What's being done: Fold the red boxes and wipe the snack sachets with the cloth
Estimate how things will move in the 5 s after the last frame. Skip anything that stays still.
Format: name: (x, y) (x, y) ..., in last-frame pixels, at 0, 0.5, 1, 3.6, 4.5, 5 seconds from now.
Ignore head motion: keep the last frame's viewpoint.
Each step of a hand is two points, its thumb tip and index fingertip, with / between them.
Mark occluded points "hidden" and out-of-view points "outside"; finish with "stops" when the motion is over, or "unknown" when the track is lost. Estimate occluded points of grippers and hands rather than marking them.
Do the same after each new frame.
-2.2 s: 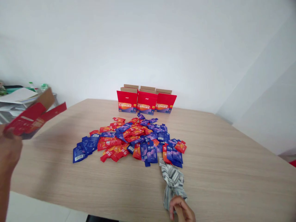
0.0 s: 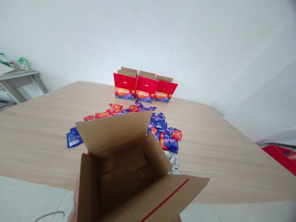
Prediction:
red cardboard box: hidden hidden (130, 159) (131, 161) (125, 160) (160, 128)

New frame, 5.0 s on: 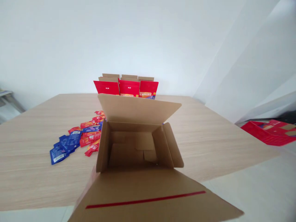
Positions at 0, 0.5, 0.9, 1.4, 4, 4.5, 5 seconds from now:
red cardboard box: (146, 122) (166, 99) (156, 96) (153, 98) (149, 92) stops

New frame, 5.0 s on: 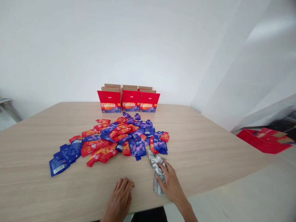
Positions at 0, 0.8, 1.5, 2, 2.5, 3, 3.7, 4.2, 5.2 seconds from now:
gray striped cloth: (158, 172) (158, 172) (158, 172) (160, 179) (153, 186) (135, 174) (136, 177) (145, 202) (136, 190)
blue snack sachet: (160, 146) (157, 141) (145, 164) (130, 179) (129, 180) (133, 186) (133, 185) (132, 176) (124, 172)
left hand: (127, 192)/(134, 189) (137, 183)/(145, 177) (129, 171)/(138, 165) (129, 171)/(131, 169) (123, 171)/(133, 167) (127, 173)/(135, 170) (128, 172)/(132, 170) (131, 169)/(129, 163) (124, 169)/(129, 162)
right hand: (157, 176)/(156, 165) (154, 141)/(159, 137) (143, 169)/(142, 154) (155, 170)/(154, 158) (153, 180)/(148, 168) (136, 172)/(132, 163) (137, 177)/(132, 168) (141, 197)/(134, 192) (136, 193)/(130, 181)

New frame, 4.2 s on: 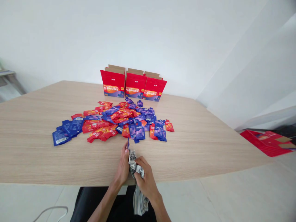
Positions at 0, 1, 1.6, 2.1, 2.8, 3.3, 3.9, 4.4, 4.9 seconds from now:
gray striped cloth: (138, 178) (131, 167) (128, 166) (126, 170) (131, 170) (136, 168) (160, 165) (161, 164) (142, 161)
blue snack sachet: (129, 154) (122, 149) (118, 150) (90, 146) (32, 146) (31, 150) stops
red snack sachet: (152, 132) (152, 132) (152, 132) (152, 132) (152, 132) (152, 132) (154, 132) (147, 136) (136, 166)
left hand: (128, 148)/(127, 143) (122, 147)/(127, 142) (110, 148)/(125, 143) (85, 147)/(97, 141) (52, 136)/(33, 142) (100, 136)/(100, 130) (153, 133)/(151, 131) (146, 137)/(149, 136) (135, 157)/(143, 156)
right hand: (136, 173)/(130, 168) (132, 169)/(127, 158) (128, 168)/(123, 160) (127, 170)/(119, 163) (133, 167)/(127, 160) (137, 165)/(132, 157) (160, 157)/(159, 153) (162, 159)/(162, 154) (141, 161)/(140, 150)

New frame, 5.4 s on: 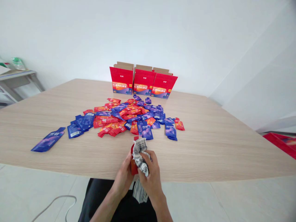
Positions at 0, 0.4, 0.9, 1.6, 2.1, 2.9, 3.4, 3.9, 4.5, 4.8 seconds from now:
gray striped cloth: (141, 163) (140, 169) (144, 166) (148, 170) (139, 160) (137, 159) (145, 167) (149, 167) (149, 165) (151, 164)
red snack sachet: (134, 160) (131, 154) (140, 161) (128, 156) hidden hidden (80, 134) (55, 136) (21, 144) (32, 141)
left hand: (131, 152)/(138, 149) (129, 149)/(133, 145) (142, 156)/(143, 148) (130, 145)/(129, 140) (133, 152)/(136, 151) (130, 153)/(135, 150) (87, 129)/(67, 121) (65, 128)/(52, 129) (55, 128)/(46, 125) (96, 129)/(97, 123)
right hand: (141, 165)/(138, 155) (138, 168)/(133, 161) (144, 156)/(141, 151) (148, 165)/(145, 157) (138, 159)/(136, 150) (136, 158)/(133, 150) (143, 161)/(138, 156) (147, 158)/(143, 154) (148, 159)/(143, 154) (150, 157)/(147, 151)

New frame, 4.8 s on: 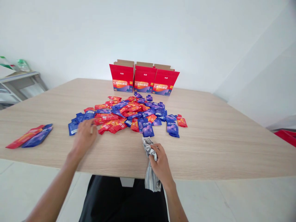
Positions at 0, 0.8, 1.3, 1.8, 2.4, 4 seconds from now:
gray striped cloth: (151, 161) (164, 160) (152, 160) (146, 161) (140, 168) (144, 168)
blue snack sachet: (148, 129) (146, 126) (147, 147) (139, 146) (132, 140) (138, 162)
left hand: (96, 126)/(96, 120) (147, 131)/(146, 124) (147, 142)/(150, 138) (138, 142)/(143, 138) (129, 143)/(130, 135) (134, 154)/(143, 154)
right hand: (151, 154)/(147, 148) (167, 151)/(165, 147) (151, 158)/(150, 149) (146, 159)/(143, 150) (141, 166)/(135, 157) (143, 167)/(140, 155)

